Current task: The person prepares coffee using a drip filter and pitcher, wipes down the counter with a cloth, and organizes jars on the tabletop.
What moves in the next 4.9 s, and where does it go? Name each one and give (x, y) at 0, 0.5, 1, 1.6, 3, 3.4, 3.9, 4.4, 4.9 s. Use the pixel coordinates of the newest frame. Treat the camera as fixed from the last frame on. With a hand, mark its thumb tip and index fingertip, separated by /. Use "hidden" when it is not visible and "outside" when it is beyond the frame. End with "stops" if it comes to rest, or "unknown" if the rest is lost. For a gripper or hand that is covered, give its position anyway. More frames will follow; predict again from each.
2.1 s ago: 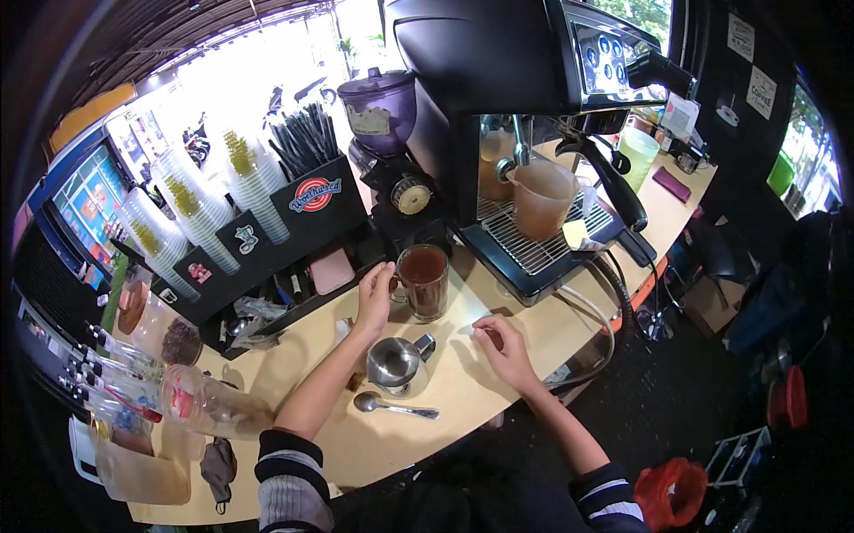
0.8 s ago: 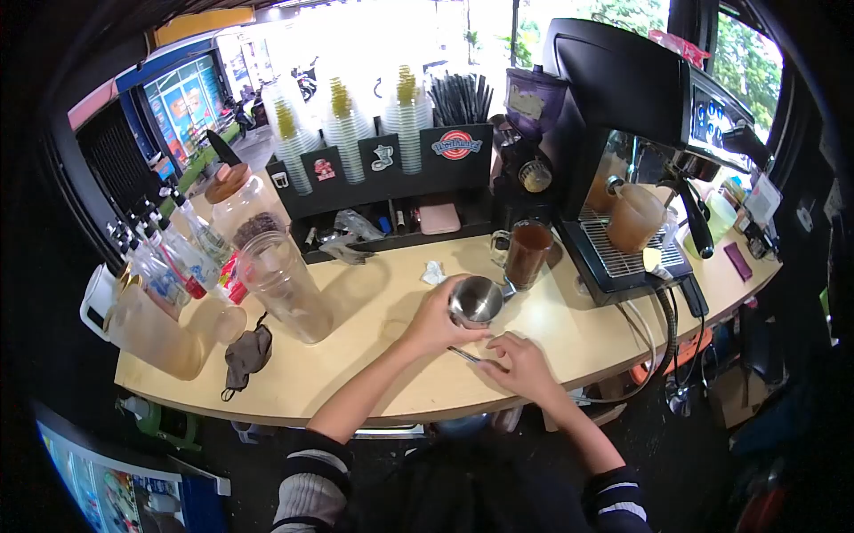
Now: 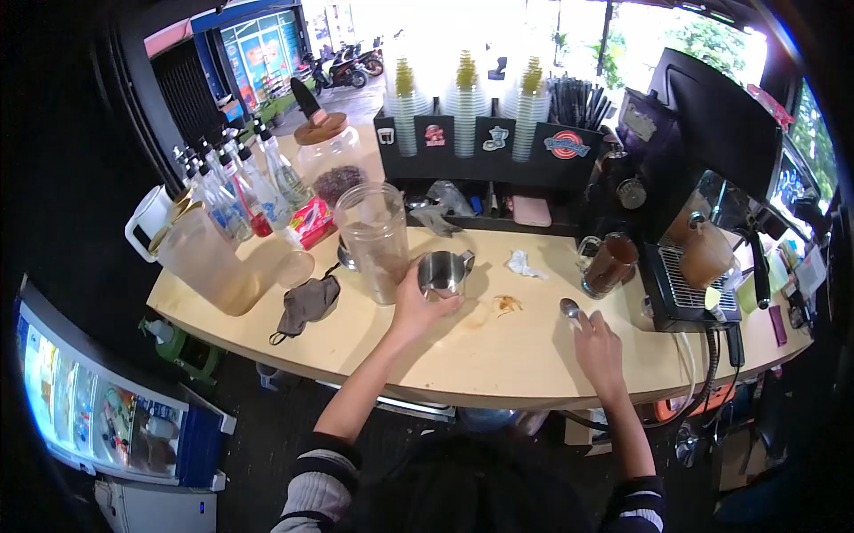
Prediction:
small steel milk pitcher: (442, 276) (433, 279) (433, 279) hidden (440, 277) (427, 297) (392, 335) (308, 336) (284, 317)
dark grey cloth: (308, 304) (311, 299) (369, 310) (549, 261) (522, 307) (497, 318) (499, 337) (431, 328) (462, 341)
left hand: (462, 300)/(432, 258) (323, 311)/(314, 302) (324, 287)/(332, 278) (540, 230)/(535, 224) (462, 300)/(424, 257) (450, 322)/(405, 278) (419, 354)/(369, 310) (339, 351)/(305, 309) (324, 327)/(295, 289)
right hand: (582, 333)/(582, 316) (450, 339)/(449, 327) (413, 325)/(406, 275) (581, 268)/(568, 234) (509, 334)/(512, 302) (492, 347)/(492, 311) (507, 389)/(498, 351) (415, 355)/(420, 324) (433, 361)/(455, 336)

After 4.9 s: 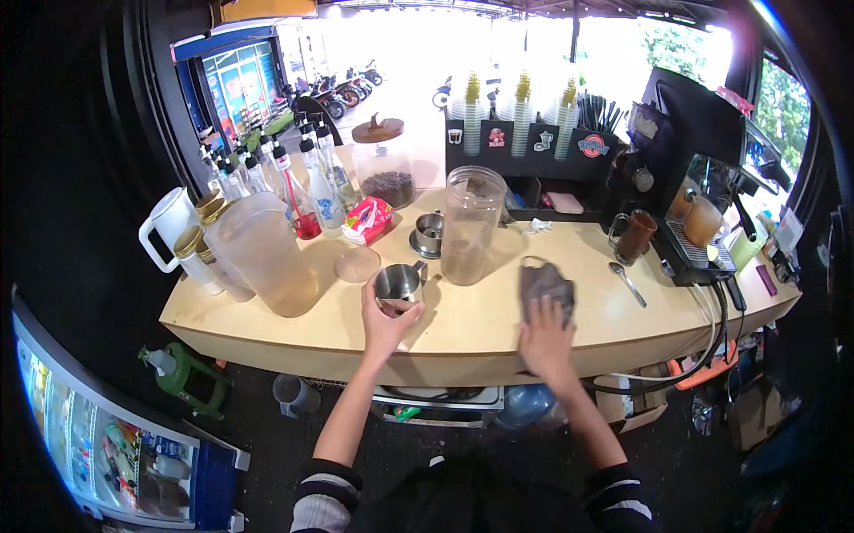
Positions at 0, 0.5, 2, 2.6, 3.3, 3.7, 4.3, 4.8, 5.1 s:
dark grey cloth: (546, 304) (521, 286) (516, 291) stops
steel drip coffee filter: (430, 235) (430, 235) (407, 264) (409, 271) stops
round steel filter lid: hidden hidden (431, 239) (431, 239) (413, 233) (359, 220) (381, 246) (405, 222) (400, 229)
left hand: (420, 307)/(383, 272) (376, 263)/(357, 242) (415, 283)/(396, 230) (411, 250)/(410, 228) (421, 253)/(408, 219) (369, 243)/(348, 199) (383, 275)/(370, 206) (378, 269)/(359, 211) (378, 275)/(361, 222)
right hand: (524, 325)/(537, 301) (502, 296)/(512, 274) (495, 300)/(504, 278) (496, 300)/(505, 278) (495, 300)/(504, 278) (496, 300)/(505, 280) (408, 232)/(410, 245) (428, 221)/(428, 228) (430, 232)/(432, 228)

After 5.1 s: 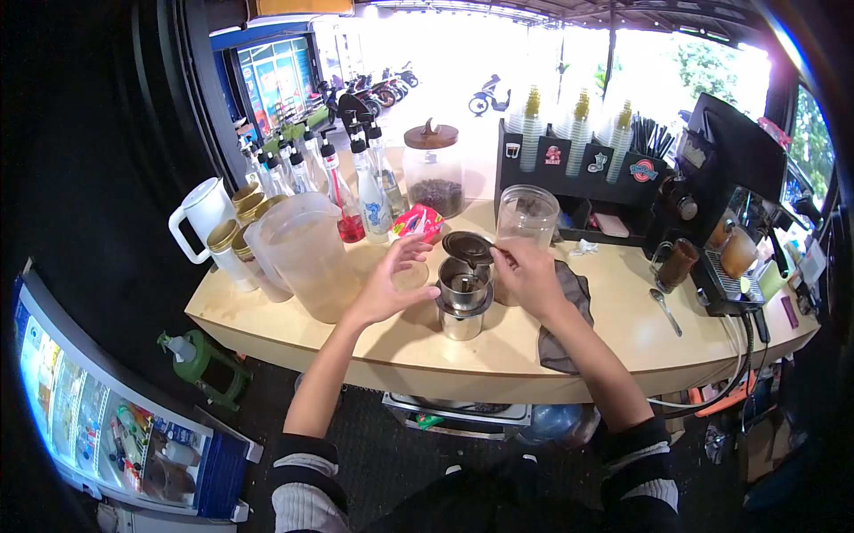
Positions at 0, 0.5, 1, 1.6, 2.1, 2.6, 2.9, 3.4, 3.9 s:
small steel milk pitcher: (462, 324) (462, 324) (462, 323) (481, 341) (590, 304) (645, 262) (643, 262) (635, 264) (635, 258)
dark grey cloth: (563, 317) (563, 317) (563, 317) (562, 311) (621, 304) (626, 322) stops
steel drip coffee filter: (463, 286) (463, 286) (461, 291) (489, 307) (601, 272) (654, 240) (650, 240) (644, 238) (644, 236)
round steel filter lid: (468, 248) (464, 270) (463, 274) (496, 286) (616, 252) (663, 226) (658, 226) (650, 226) (650, 225)
left hand: (438, 292)/(421, 235) (449, 309)/(431, 252) (468, 329)/(445, 277) (499, 349)/(479, 302) (604, 315)/(588, 265) (657, 272)/(638, 242) (655, 267)/(633, 239) (637, 269)/(617, 238) (577, 273)/(561, 245)
right hand: (495, 253)/(497, 248) (500, 290)/(486, 273) (502, 300)/(478, 273) (547, 320)/(558, 294) (613, 311)/(617, 291) (675, 319)/(672, 308) (688, 320)/(686, 309) (623, 318)/(623, 292) (625, 329)/(628, 303)

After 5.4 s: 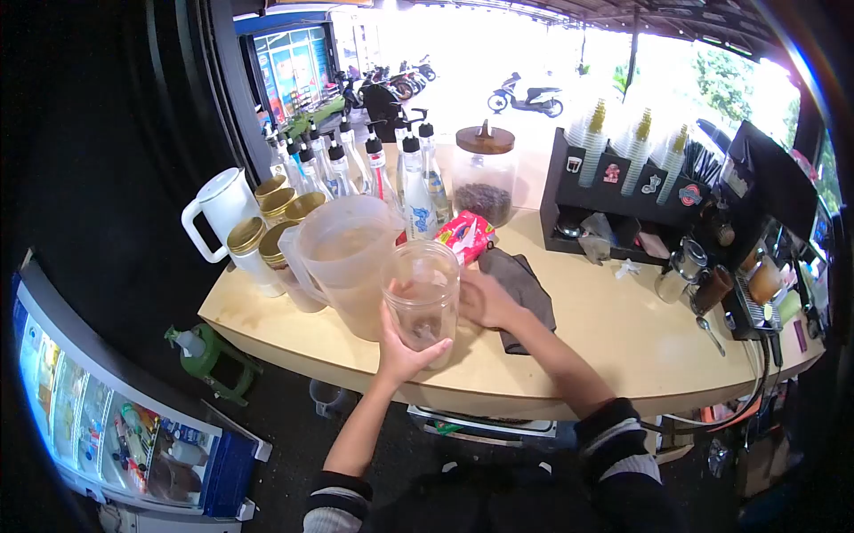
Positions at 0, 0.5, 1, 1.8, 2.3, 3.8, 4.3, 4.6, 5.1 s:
tall clear plastic jar: (423, 304) (424, 304) (577, 305) (721, 311) (719, 320) (714, 300) stops
round clear plastic lid: hidden (451, 299) (623, 286) (755, 296) (748, 298) (740, 273) stops
large translucent plastic pitcher: (352, 264) (352, 264) (352, 264) (352, 264) (352, 264) (352, 264) (355, 269) (356, 273) (412, 275)
red and pink tissue pack: (466, 237) (466, 237) (466, 237) (466, 237) (466, 237) (466, 237) (462, 234) (459, 230) (575, 274)
left hand: (449, 342)/(392, 282) (452, 342)/(398, 280) (574, 355)/(556, 267) (720, 346)/(710, 285) (725, 349)/(715, 293) (492, 329)/(474, 304) (291, 254)/(274, 235) (288, 246)/(295, 257) (353, 259)/(354, 275)
right hand: (454, 306)/(444, 281) (466, 320)/(461, 289) (637, 333)/(605, 239) (761, 309)/(754, 262) (750, 323)/(738, 281) (511, 328)/(505, 295) (459, 263)/(461, 255) (472, 255)/(473, 251) (586, 309)/(590, 304)

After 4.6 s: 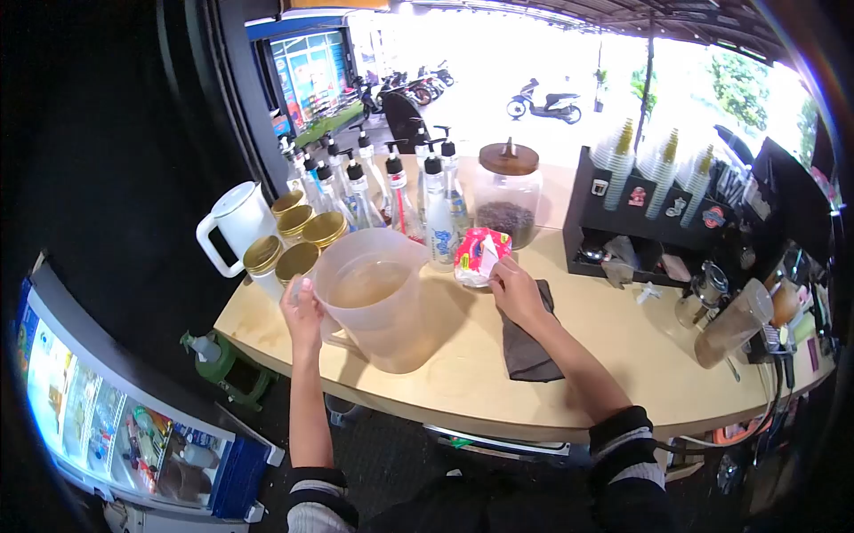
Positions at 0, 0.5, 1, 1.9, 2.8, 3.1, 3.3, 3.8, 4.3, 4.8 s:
dark grey cloth: (531, 336) (531, 336) (531, 336) (531, 336) (531, 336) (529, 324) (514, 347) (454, 358) (554, 338) (564, 337)
large translucent plastic pitcher: (375, 298) (436, 305) (589, 297) (694, 295) stops
red and pink tissue pack: (482, 256) (594, 304) (711, 318) (773, 285) stops
left hand: (306, 275)/(313, 285) (373, 294)/(374, 309) (553, 278)/(548, 297) (693, 266)/(685, 270) (590, 342)/(589, 324) (451, 329)/(450, 318) (425, 311)/(424, 301) (396, 328)/(393, 317) (491, 272)/(474, 242) (529, 180)/(476, 144)
right hand: (494, 282)/(495, 278) (606, 340)/(611, 335) (714, 363)/(719, 359) (778, 325)/(789, 302) (634, 340)/(643, 337) (500, 313)/(506, 282) (489, 333)/(493, 301) (425, 359)/(419, 328) (531, 329)/(534, 300) (546, 326)/(552, 299)

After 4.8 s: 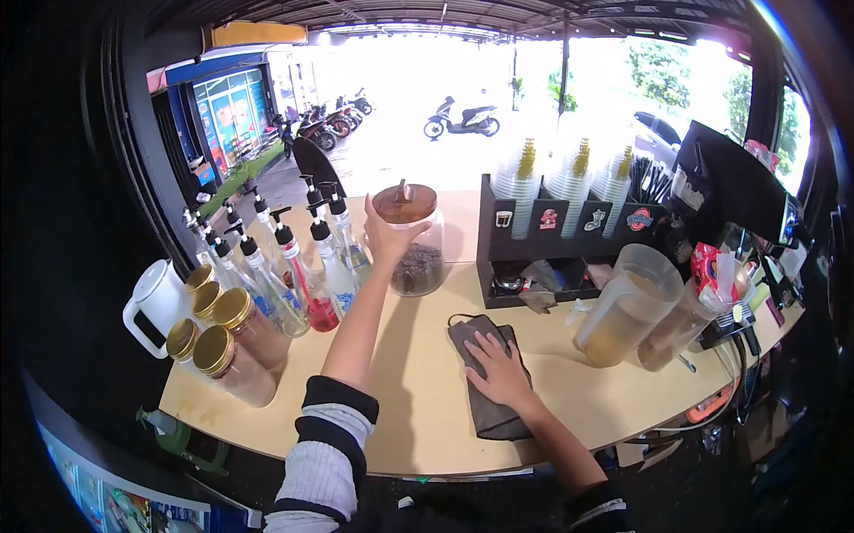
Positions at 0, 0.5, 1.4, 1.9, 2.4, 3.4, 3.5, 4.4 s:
dark grey cloth: (491, 376) (474, 345) (449, 302) (449, 286) (453, 301) (470, 335) (456, 351) hidden
glass coffee bean jar with wooden lid: (410, 243) (420, 259) (326, 341) (324, 337) (323, 337) (324, 338) (326, 338) (439, 247)
left hand: (427, 223)/(367, 194) (433, 240)/(386, 214) (325, 352)/(272, 308) (327, 351)/(271, 306) (325, 348)/(272, 305) (324, 342)/(274, 297) (329, 344)/(279, 297) (452, 231)/(414, 201)

